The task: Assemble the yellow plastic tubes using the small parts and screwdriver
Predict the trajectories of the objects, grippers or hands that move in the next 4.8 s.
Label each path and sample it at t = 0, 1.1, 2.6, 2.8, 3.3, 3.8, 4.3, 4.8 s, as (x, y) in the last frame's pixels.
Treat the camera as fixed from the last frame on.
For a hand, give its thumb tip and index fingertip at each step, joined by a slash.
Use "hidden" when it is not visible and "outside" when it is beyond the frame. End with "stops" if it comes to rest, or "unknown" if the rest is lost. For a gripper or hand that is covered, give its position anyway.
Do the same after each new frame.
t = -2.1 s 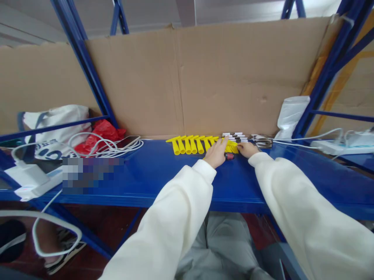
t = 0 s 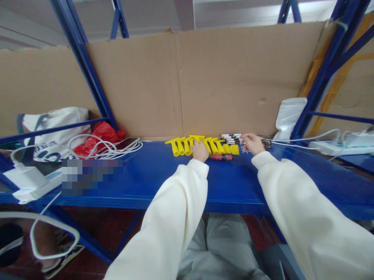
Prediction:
yellow T-shaped plastic tube handle: (198, 140) (200, 143) (199, 140) (200, 140) (202, 136) (233, 138) (235, 135) (236, 137)
left hand: (203, 149)/(202, 143) (194, 146)/(194, 139) (204, 148)/(206, 143) (203, 149)/(205, 143) (203, 143)/(207, 137) (224, 151)/(234, 147) stops
right hand: (239, 136)/(241, 138) (237, 144)/(237, 146) (237, 146)/(236, 148) (237, 145)/(236, 148) (236, 144)/(236, 148) (239, 135)/(236, 134) (244, 133)/(246, 130) (249, 133)/(248, 132)

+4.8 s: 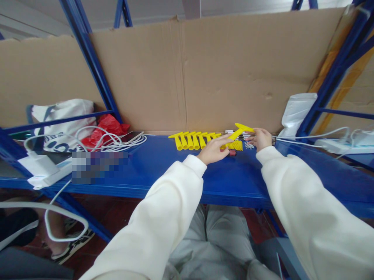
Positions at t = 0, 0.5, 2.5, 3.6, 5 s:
yellow T-shaped plastic tube handle: (238, 132) (228, 135) (212, 140) stops
flat metal blade: hidden hidden hidden (258, 145) (219, 138)
left hand: (226, 149)/(236, 141) (216, 147)/(221, 135) (213, 145)/(209, 144) (213, 145)/(210, 144) (216, 143)/(213, 142)
right hand: (252, 129)/(251, 128) (243, 132)/(240, 127) unknown

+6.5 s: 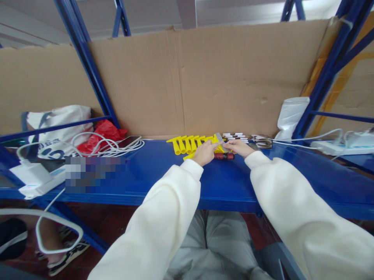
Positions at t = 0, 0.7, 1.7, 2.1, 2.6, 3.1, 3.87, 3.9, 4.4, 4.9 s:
flat metal blade: (221, 142) (223, 142) (231, 149) (229, 145) (227, 145) stops
small yellow plastic clamp plate: hidden hidden hidden hidden (238, 148) (238, 147) (241, 144) (242, 142) (238, 137) (238, 143)
left hand: (214, 147)/(221, 142) (213, 148)/(222, 143) (222, 152)/(230, 148) (221, 149)/(226, 143) (219, 148)/(223, 143) stops
right hand: (220, 145)/(224, 149) (222, 147)/(226, 147) (225, 141)/(228, 145) (230, 138)/(230, 142) (240, 149)/(241, 151) (241, 150)/(240, 153) (246, 142)/(246, 143) (247, 140)/(247, 141) (245, 134)/(236, 135) (236, 139)/(230, 138)

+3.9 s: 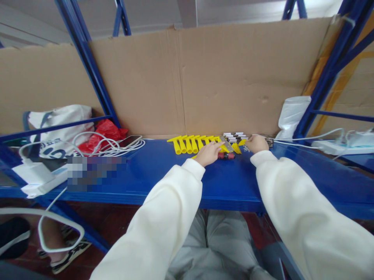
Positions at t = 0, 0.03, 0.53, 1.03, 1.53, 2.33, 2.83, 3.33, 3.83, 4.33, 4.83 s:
small yellow plastic clamp plate: (242, 143) (243, 142) (239, 136) (239, 143) (233, 144) (228, 149) (225, 145) (223, 146) (224, 146) (225, 148) (228, 152)
left hand: (219, 148)/(224, 142) (219, 148)/(224, 142) (218, 148)/(223, 143) (218, 149)/(223, 144) (219, 149)/(221, 141) (221, 150)/(223, 144) (218, 148)/(222, 144) (217, 148)/(220, 143) (217, 149)/(221, 144) (219, 150)/(222, 147) (222, 153)/(226, 150)
right hand: (247, 142)/(247, 143) (248, 140)/(248, 141) (245, 133)/(237, 135) (237, 138)/(231, 138) (228, 138)/(229, 139) (222, 142)/(226, 144) (231, 139)/(233, 138) (250, 149)/(244, 149) (246, 151)/(244, 151) (234, 142)/(233, 144) (225, 143)/(226, 145)

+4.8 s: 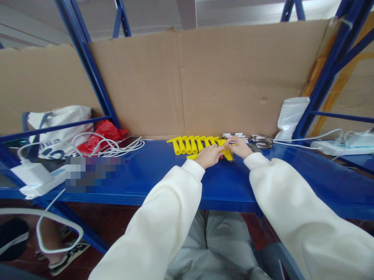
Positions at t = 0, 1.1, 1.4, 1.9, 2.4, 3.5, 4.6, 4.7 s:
small yellow plastic clamp plate: (227, 152) (227, 151) (227, 151) (223, 147) stops
left hand: (222, 153)/(226, 151) (221, 152)/(224, 146) (221, 153)/(224, 142) (215, 152)/(219, 143) stops
right hand: (225, 144)/(226, 146) (223, 144)/(225, 146) (223, 144)/(225, 146) (232, 139)/(230, 141) (249, 149)/(248, 150) (242, 149)/(243, 151) (245, 151)/(242, 152) (245, 150)/(242, 150)

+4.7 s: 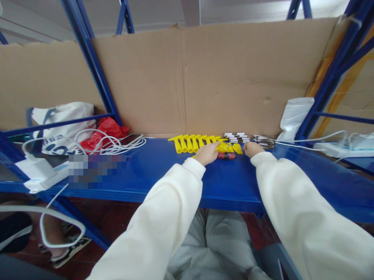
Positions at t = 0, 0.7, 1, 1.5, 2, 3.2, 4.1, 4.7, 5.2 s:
yellow T-shaped plastic tube handle: (212, 149) (209, 160) (210, 163) (210, 162) (208, 161) (206, 159) stops
small yellow plastic clamp plate: (223, 146) (216, 139) (219, 142) (220, 142) (216, 141) (205, 140) stops
red and black screwdriver: (226, 156) (226, 156) (226, 156) (226, 156) (226, 156) (242, 134) stops
left hand: (215, 151)/(219, 142) (219, 147)/(218, 145) (221, 151)/(221, 150) (221, 151)/(221, 152) (217, 148)/(217, 148) (211, 148)/(210, 146) stops
right hand: (247, 150)/(243, 150) (231, 143)/(232, 141) (225, 145)/(229, 142) (224, 147)/(228, 143) (225, 149)/(232, 150) (251, 121)/(252, 128) (254, 120)/(254, 128) (254, 120)/(252, 127) (250, 121)/(252, 124)

